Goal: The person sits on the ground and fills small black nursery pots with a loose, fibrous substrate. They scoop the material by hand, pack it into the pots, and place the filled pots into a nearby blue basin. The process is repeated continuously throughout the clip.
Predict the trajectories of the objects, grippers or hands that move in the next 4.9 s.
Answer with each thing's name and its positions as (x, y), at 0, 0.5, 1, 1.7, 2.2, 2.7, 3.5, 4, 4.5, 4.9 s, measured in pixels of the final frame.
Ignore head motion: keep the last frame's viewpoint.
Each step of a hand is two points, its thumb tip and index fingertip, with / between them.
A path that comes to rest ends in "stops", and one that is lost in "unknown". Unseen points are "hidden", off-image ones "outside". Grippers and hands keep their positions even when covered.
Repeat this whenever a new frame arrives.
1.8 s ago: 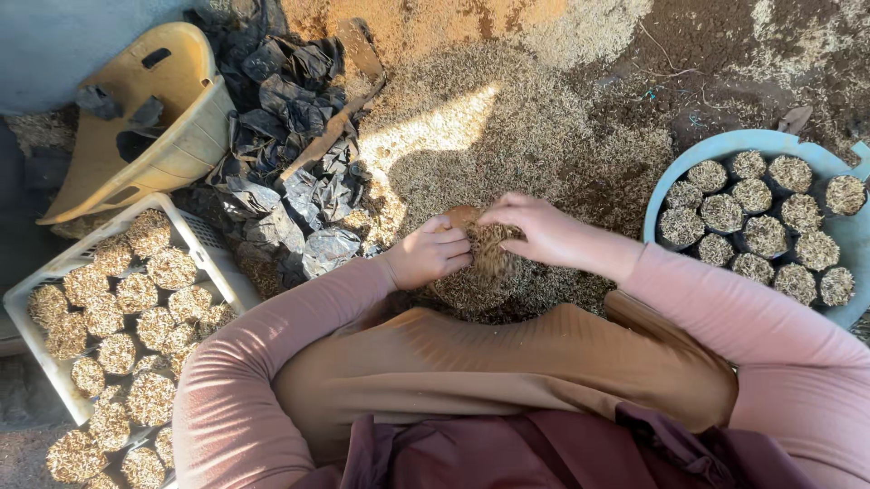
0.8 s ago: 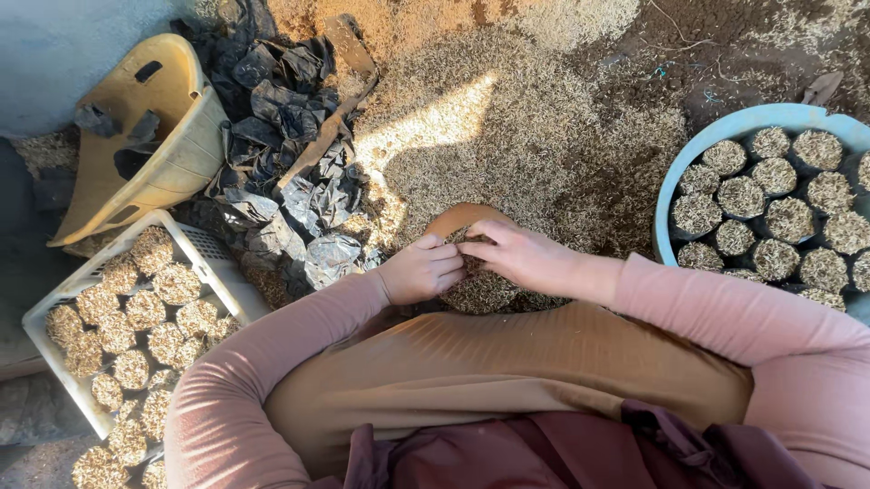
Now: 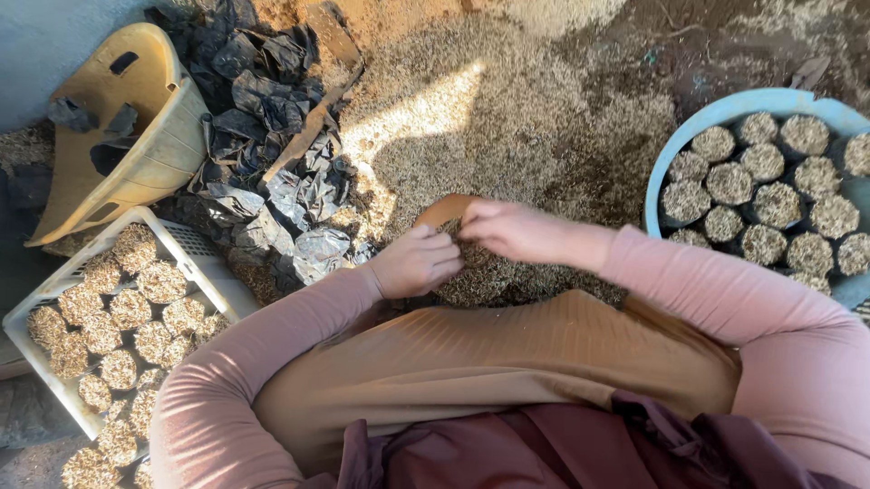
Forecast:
left hand: (451, 272)/(453, 267) (458, 233)/(439, 225) (446, 255)/(433, 275) (446, 264)/(447, 280) (447, 263)/(449, 276) (448, 264)/(453, 281) (449, 261)/(457, 277) (449, 264)/(454, 279) (454, 243)/(444, 260) (447, 242)/(443, 251)
right hand: (486, 240)/(469, 235) (509, 296)/(465, 298) (505, 255)/(497, 257) (485, 269)/(457, 257) (480, 264)/(447, 250) (469, 252)/(454, 241) (485, 261)/(463, 250) (483, 279)/(461, 266) (481, 247)/(470, 235) (486, 257)/(460, 246)

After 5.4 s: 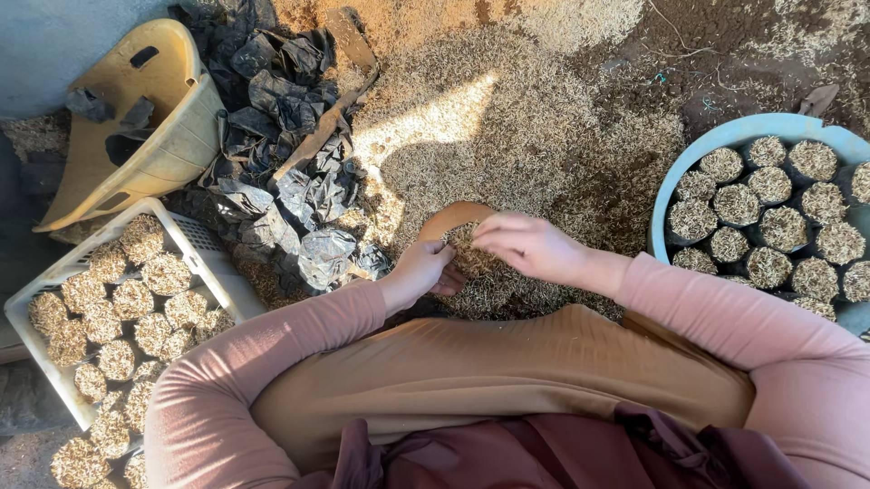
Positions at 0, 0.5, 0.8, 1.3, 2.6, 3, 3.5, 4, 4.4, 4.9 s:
black nursery pot filled with substrate: (468, 246) (475, 242) (477, 241) (473, 239) (452, 263) (455, 266) (202, 322) (107, 377) (145, 347) (131, 348)
left hand: (454, 244)/(459, 260) (460, 238)/(455, 240) (461, 236)/(457, 240) (461, 239)/(457, 243) (463, 262)/(454, 276) (453, 249)/(449, 251) (250, 282)/(258, 273) (136, 345)/(141, 334) (170, 328)/(173, 321) (150, 334)/(143, 322)
right hand: (495, 255)/(478, 247) (499, 257)/(475, 242) (497, 276)/(475, 262) (499, 277)/(472, 265) (492, 272)/(467, 267) (527, 256)/(520, 250) (570, 289)/(562, 276) (586, 272)/(577, 261) (592, 272)/(589, 261) (601, 272)/(595, 259)

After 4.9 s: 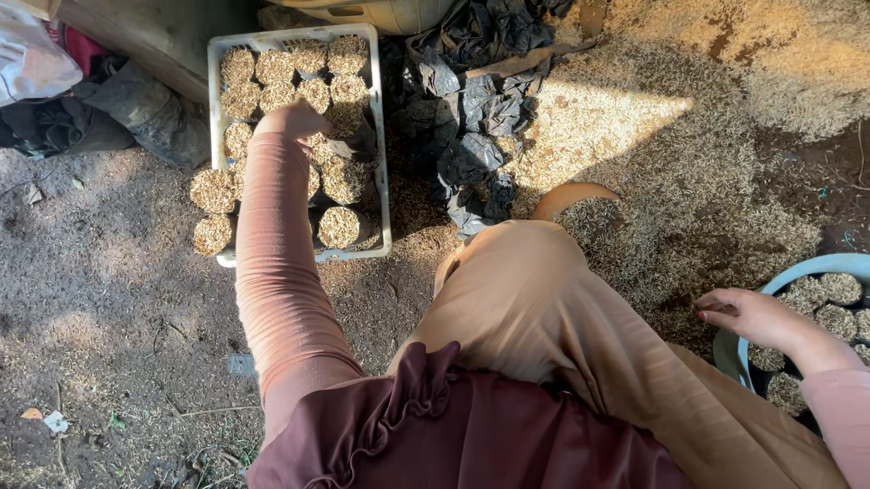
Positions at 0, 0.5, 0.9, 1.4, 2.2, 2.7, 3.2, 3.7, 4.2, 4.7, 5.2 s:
black plastic nursery bag pot: hidden hidden hidden hidden hidden (516, 57) (745, 127) (721, 149) (713, 168) (713, 160) (712, 160)
left hand: (329, 131)/(322, 119) (361, 163)/(360, 102) (342, 159)/(372, 133) (356, 161)/(367, 133) (460, 131)/(439, 116) (520, 63)/(516, 69) (740, 122)/(731, 111) (729, 132)/(731, 135) (705, 154)/(701, 151) (679, 151)/(690, 137) (691, 153)/(702, 142)
right hand: (702, 316)/(700, 305) (705, 316)/(703, 306) (709, 317)/(708, 306) (708, 318)/(705, 308) (713, 321)/(710, 310) (708, 308)/(702, 295) (776, 132)/(766, 135) (765, 157)/(789, 152) (728, 177)/(730, 181) (750, 164)/(741, 164) (731, 173)/(743, 161)

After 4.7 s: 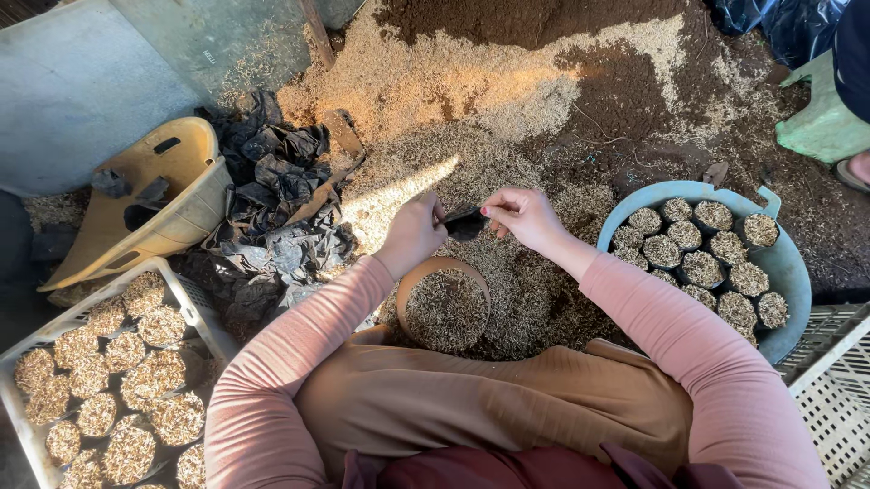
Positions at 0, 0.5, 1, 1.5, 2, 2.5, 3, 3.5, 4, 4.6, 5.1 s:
black plastic nursery bag pot: (465, 223) (467, 222) (454, 214) (407, 227) (431, 255) (465, 266) (459, 273) (464, 287) (455, 285) (459, 286) (462, 281)
left hand: (440, 229)/(439, 217) (448, 227)/(447, 217) (432, 229)/(442, 211) (394, 238)/(403, 224) (413, 243)/(425, 239) (452, 272)/(454, 259) (447, 271)/(456, 260) (443, 286)/(457, 278) (437, 292)/(454, 274) (441, 285)/(454, 273) (453, 280)/(456, 276)
right hand: (486, 213)/(483, 215) (487, 221)/(488, 208) (465, 217)/(466, 205) (432, 236)/(470, 225) (438, 252)/(443, 248) (449, 238)/(461, 222) (484, 290)/(463, 281) (511, 206)/(518, 199) (448, 237)/(445, 219) (462, 245)/(460, 231) (456, 268)/(447, 244)

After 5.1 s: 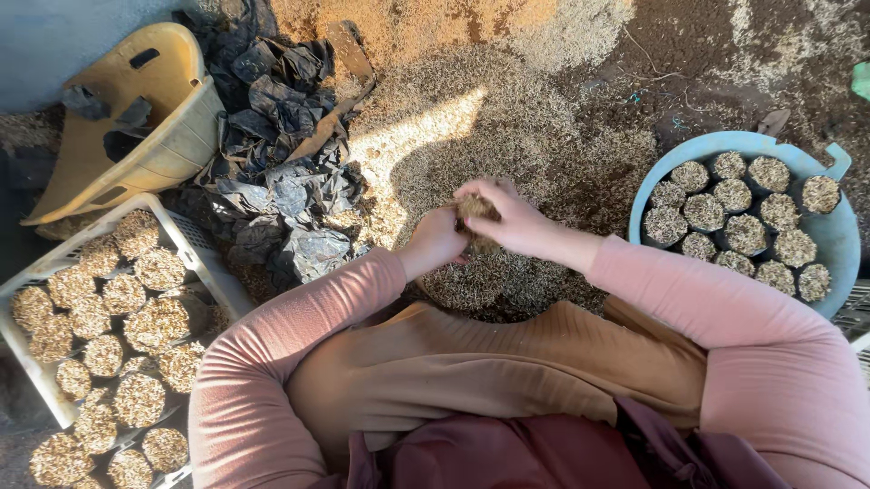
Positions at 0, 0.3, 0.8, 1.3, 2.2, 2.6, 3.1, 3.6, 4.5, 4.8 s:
black plastic nursery bag pot: (476, 236) (469, 236) (476, 248) (473, 241) (467, 240) (461, 245) (468, 241) (465, 241) (468, 248) (459, 245)
left hand: (466, 236)/(469, 230) (459, 242)/(472, 224) (452, 239)/(464, 230) (451, 241)/(468, 220) (455, 236)/(464, 235) (449, 237)/(470, 219) (447, 242)/(460, 218) (444, 233)/(460, 219) (446, 248)/(464, 225) (445, 249)/(464, 221)
right hand: (471, 225)/(462, 195) (499, 254)/(476, 245) (535, 225)/(521, 226) (465, 202)/(491, 189) (481, 241)/(468, 221) (478, 260)/(463, 256) (484, 173)/(498, 159) (466, 193)/(460, 180) (478, 256)/(462, 237) (483, 260)/(460, 249)

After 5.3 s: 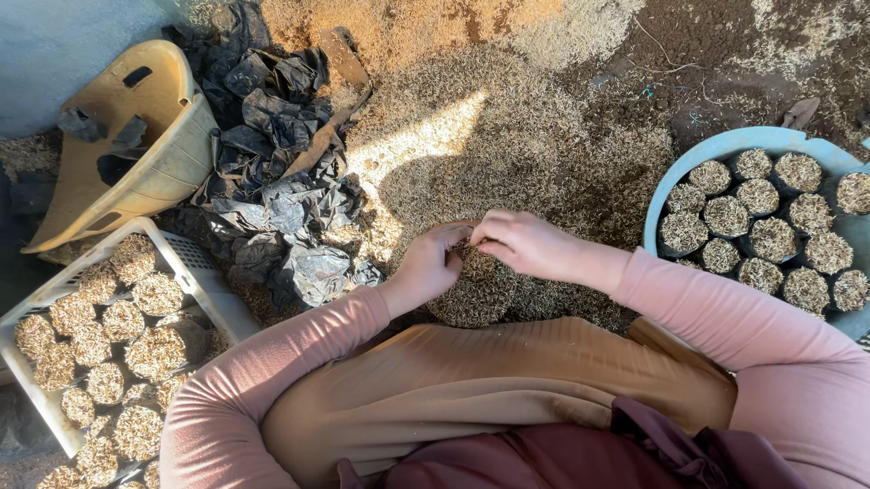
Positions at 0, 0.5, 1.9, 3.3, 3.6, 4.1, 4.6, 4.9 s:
black plastic nursery bag pot: (474, 259) (468, 258) (474, 264) (465, 255) (470, 250) (475, 262) (459, 262) (455, 260)
left hand: (452, 256)/(475, 233) (449, 259)/(472, 234) (445, 280)/(459, 268) (444, 279)/(452, 271) (443, 274)/(452, 270) (459, 263)/(444, 258) (453, 270)/(455, 290) (451, 269)/(453, 289)
right hand: (479, 253)/(476, 244) (491, 273)/(469, 267) (482, 264)/(465, 251) (481, 278)/(465, 270) (498, 262)/(493, 233) (507, 246)/(500, 237) (475, 273)/(459, 260) (482, 282)/(458, 271)

